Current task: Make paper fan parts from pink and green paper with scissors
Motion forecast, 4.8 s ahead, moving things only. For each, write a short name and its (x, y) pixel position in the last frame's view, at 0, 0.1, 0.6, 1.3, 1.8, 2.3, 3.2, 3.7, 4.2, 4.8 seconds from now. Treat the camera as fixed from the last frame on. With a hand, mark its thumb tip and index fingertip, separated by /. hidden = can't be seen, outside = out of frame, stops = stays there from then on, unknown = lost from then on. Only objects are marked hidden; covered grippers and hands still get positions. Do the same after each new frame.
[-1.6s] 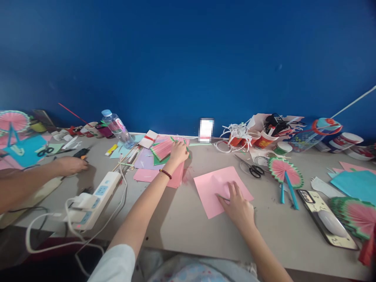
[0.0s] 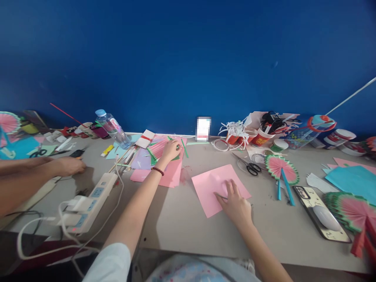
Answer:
pleated pink paper with green edge: (160, 149) (160, 149) (160, 148) (163, 148) (163, 148) (163, 148) (163, 148) (161, 147) (170, 146) (173, 148)
left hand: (179, 147)/(180, 149) (178, 148)/(181, 150) (175, 149)/(179, 146) (154, 141)/(156, 137) (153, 140)/(154, 142) (178, 145)/(181, 147) (181, 151)/(183, 153) (175, 149)/(175, 149) (183, 148)/(185, 149) (212, 195)/(214, 195)

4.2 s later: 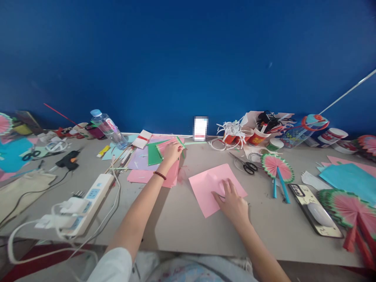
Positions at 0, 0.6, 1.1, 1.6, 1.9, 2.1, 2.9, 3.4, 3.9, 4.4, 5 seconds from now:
flat pink paper sheet: (217, 189) (217, 188) (209, 192) (203, 194) (205, 195) (209, 196) (208, 198) (214, 199) (207, 203) stops
thin green paper strip: (179, 152) hidden hidden hidden (209, 128) (210, 141) (213, 204) (207, 190) (210, 189) (209, 196) (212, 196)
left hand: (181, 148)/(182, 149) (209, 195)/(212, 194) (208, 205)/(209, 194) (208, 212)/(204, 189) (208, 213)/(207, 190) (209, 212)/(210, 192) (220, 213)/(215, 200) (231, 220)/(226, 201) (206, 201)/(204, 200) (208, 198)/(210, 197) (203, 199)/(208, 198)
right hand: (216, 191)/(222, 182) (218, 191)/(223, 182) (224, 193)/(221, 185) (211, 136)/(200, 127) (212, 129)/(213, 114) (206, 142)/(208, 138) (217, 199)/(219, 207) (208, 188)/(209, 192) (213, 187)/(215, 192) (214, 195)/(214, 202) (214, 197)/(214, 202)

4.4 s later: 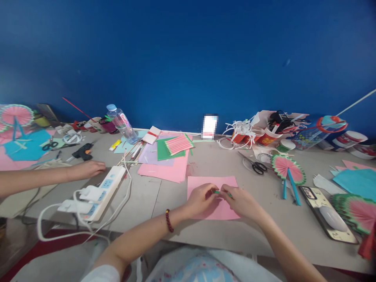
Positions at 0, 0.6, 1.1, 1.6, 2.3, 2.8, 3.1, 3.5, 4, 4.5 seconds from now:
flat pink paper sheet: (214, 198) (214, 198) (222, 201) (226, 202) (231, 203) stops
thin green paper strip: (218, 192) (220, 193) (219, 181) (200, 184) (206, 177) (206, 181) (208, 182) (207, 179) stops
left hand: (218, 194)/(220, 193) (213, 195)/(217, 194) (227, 222)/(227, 206) unknown
right hand: (223, 191)/(223, 198) (223, 193)/(223, 199) (220, 181)/(222, 187) (201, 184)/(201, 190) (206, 173)/(210, 179) (207, 178)/(212, 187) (208, 179)/(211, 185) (206, 178)/(209, 183) stops

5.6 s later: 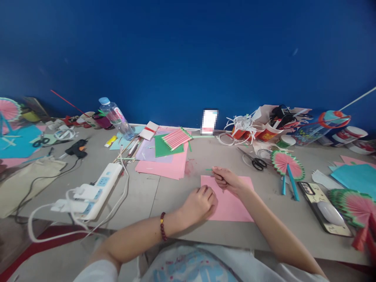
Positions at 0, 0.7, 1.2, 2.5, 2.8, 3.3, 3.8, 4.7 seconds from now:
thin green paper strip: (210, 170) (205, 176) stops
left hand: (214, 205)/(214, 196) (203, 187)/(203, 187) (202, 175)/(200, 181) (207, 197)/(209, 192) (208, 197)/(209, 193) (208, 198)/(206, 193) (208, 198)/(204, 188) (208, 198)/(205, 185)
right hand: (212, 168)/(219, 175) (206, 175)/(209, 181) (206, 177)/(209, 182) (204, 176)/(207, 179) (204, 175)/(207, 179) (204, 175)/(209, 179) stops

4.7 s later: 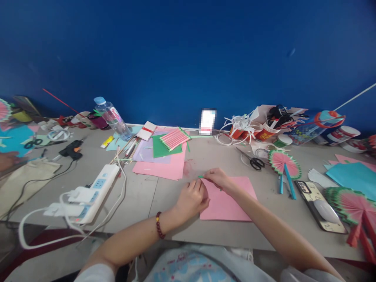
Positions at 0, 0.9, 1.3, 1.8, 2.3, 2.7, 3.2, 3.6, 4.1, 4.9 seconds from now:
right hand: (203, 176)/(211, 179) (203, 175)/(210, 180) (205, 175)/(213, 179) (211, 176)/(215, 181) (214, 176)/(217, 180) stops

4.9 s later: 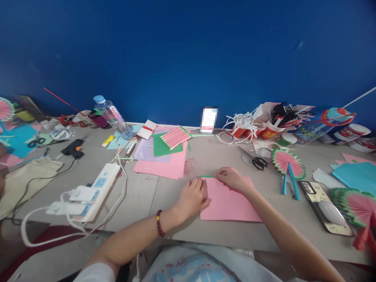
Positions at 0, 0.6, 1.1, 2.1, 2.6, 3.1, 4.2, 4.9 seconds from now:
left hand: (210, 199)/(206, 182) (209, 199)/(206, 182) (212, 200)/(208, 178) (209, 193)/(205, 176) (216, 192)/(219, 184) (220, 196)/(221, 190) stops
right hand: (217, 176)/(219, 180) (217, 176)/(219, 180) (217, 176)/(219, 180) (218, 176)/(220, 180) (217, 176)/(219, 179) (217, 177)/(221, 180) (221, 175)/(222, 177) (226, 176)/(225, 176)

